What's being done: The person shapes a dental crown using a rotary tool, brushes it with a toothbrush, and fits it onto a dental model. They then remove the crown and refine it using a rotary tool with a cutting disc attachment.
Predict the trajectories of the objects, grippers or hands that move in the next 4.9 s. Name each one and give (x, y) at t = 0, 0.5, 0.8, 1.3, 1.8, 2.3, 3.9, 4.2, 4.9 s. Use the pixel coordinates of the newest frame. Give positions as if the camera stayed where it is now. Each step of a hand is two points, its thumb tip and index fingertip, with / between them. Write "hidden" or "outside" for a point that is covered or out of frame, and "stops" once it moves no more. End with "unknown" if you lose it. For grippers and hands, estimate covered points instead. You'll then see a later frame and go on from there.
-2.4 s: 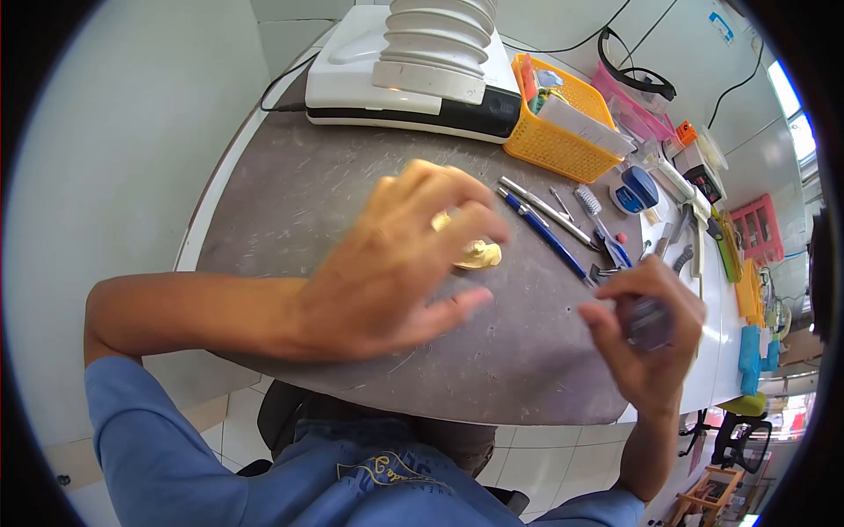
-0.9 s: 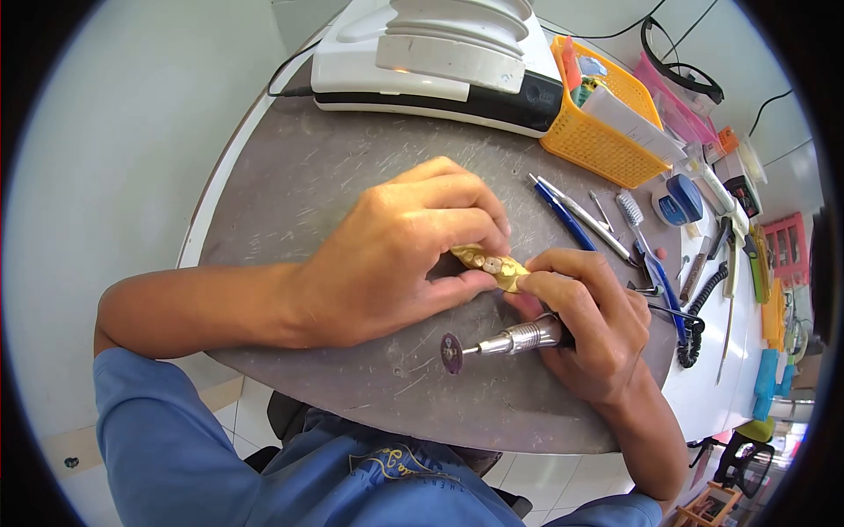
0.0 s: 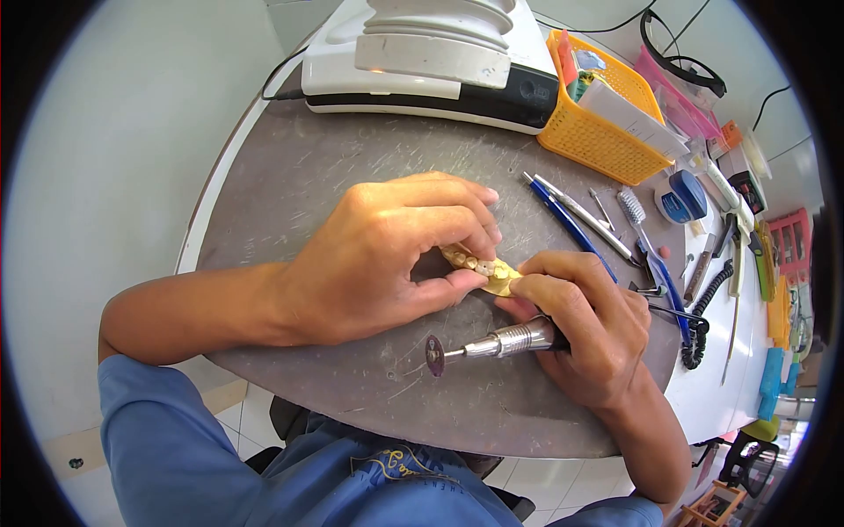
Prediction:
rotary handpiece with cutting disc: (522, 339) (520, 338) (572, 333) (584, 259) (614, 267) (577, 301) stops
small dental crown: (484, 267) (484, 270) (476, 218) (499, 267) (497, 268) (501, 280) stops
yellow dental model: (483, 270) (482, 270) (481, 253) stops
left hand: (465, 272)/(477, 255) (468, 272)/(482, 258) (463, 240)/(481, 216) (476, 294)/(510, 252) (479, 259)/(502, 257) (484, 275)/(501, 270) stops
right hand: (517, 302)/(526, 284) (520, 302)/(523, 282) (535, 299)/(555, 267) (505, 284)/(538, 278) (556, 268)/(592, 254) (486, 327)/(580, 312) (489, 318)/(576, 311) unknown

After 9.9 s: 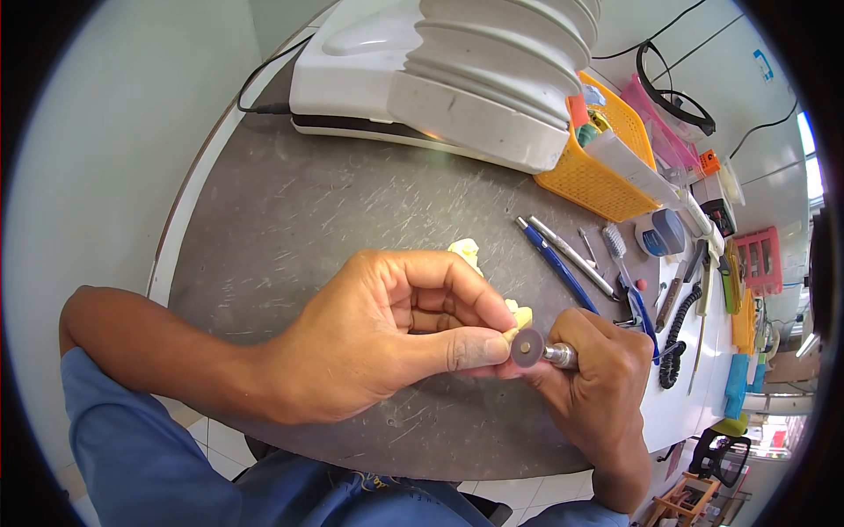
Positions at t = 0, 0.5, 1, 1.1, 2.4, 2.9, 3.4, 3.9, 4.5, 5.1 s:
rotary handpiece with cutting disc: (561, 356) (574, 345) (564, 349) (564, 349) (560, 354) (573, 343) (574, 344) (563, 353) stops
right hand: (491, 373)/(563, 360) (496, 365)/(573, 354) (496, 364)/(563, 355) (496, 364)/(562, 354) (495, 366)/(561, 361) (503, 346)/(572, 353) (507, 348)/(566, 349) (490, 373)/(561, 362) stops

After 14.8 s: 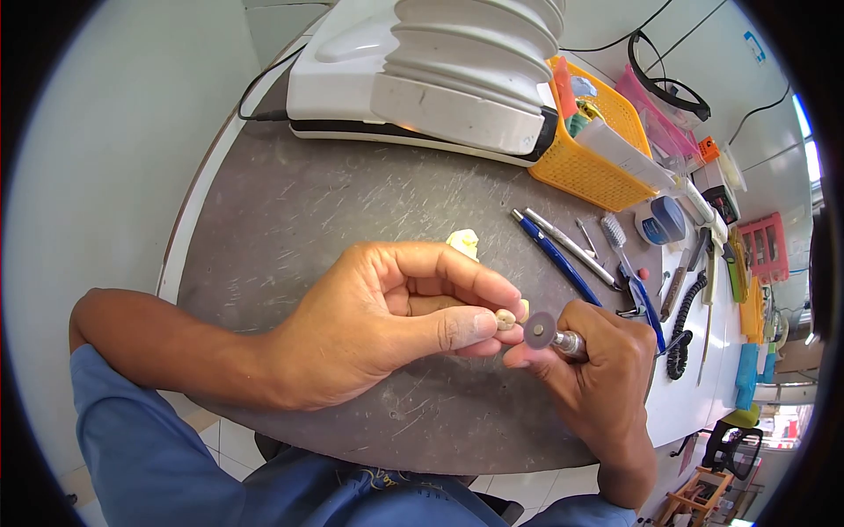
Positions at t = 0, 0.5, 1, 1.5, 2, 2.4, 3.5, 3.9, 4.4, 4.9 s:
left hand: (486, 320)/(507, 304) (489, 326)/(502, 308) (486, 347)/(493, 315) (488, 349)/(491, 315) (487, 348)/(489, 316) (488, 349)/(487, 318) (484, 346)/(492, 322) (486, 348)/(489, 322) (487, 347)/(489, 325) (486, 327)/(498, 308)

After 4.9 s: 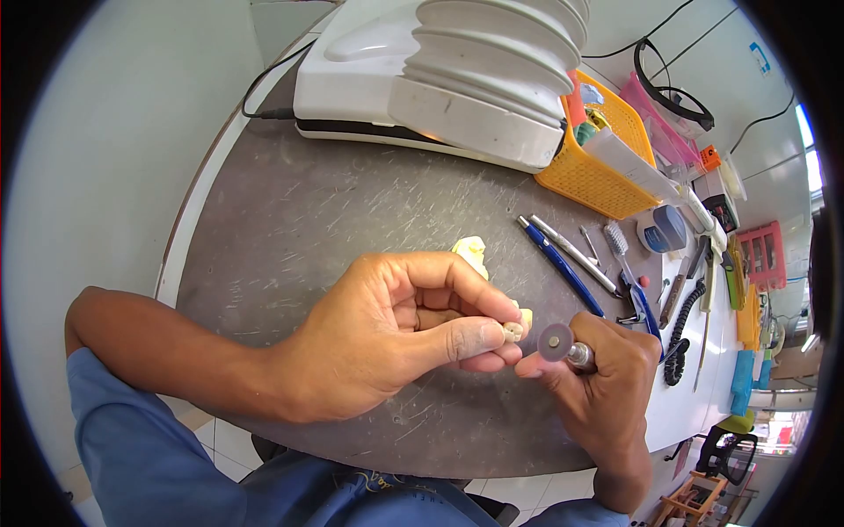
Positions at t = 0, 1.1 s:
rotary handpiece with cutting disc: (579, 356) (618, 325)
right hand: (509, 369)/(570, 363) (559, 308)/(606, 346)

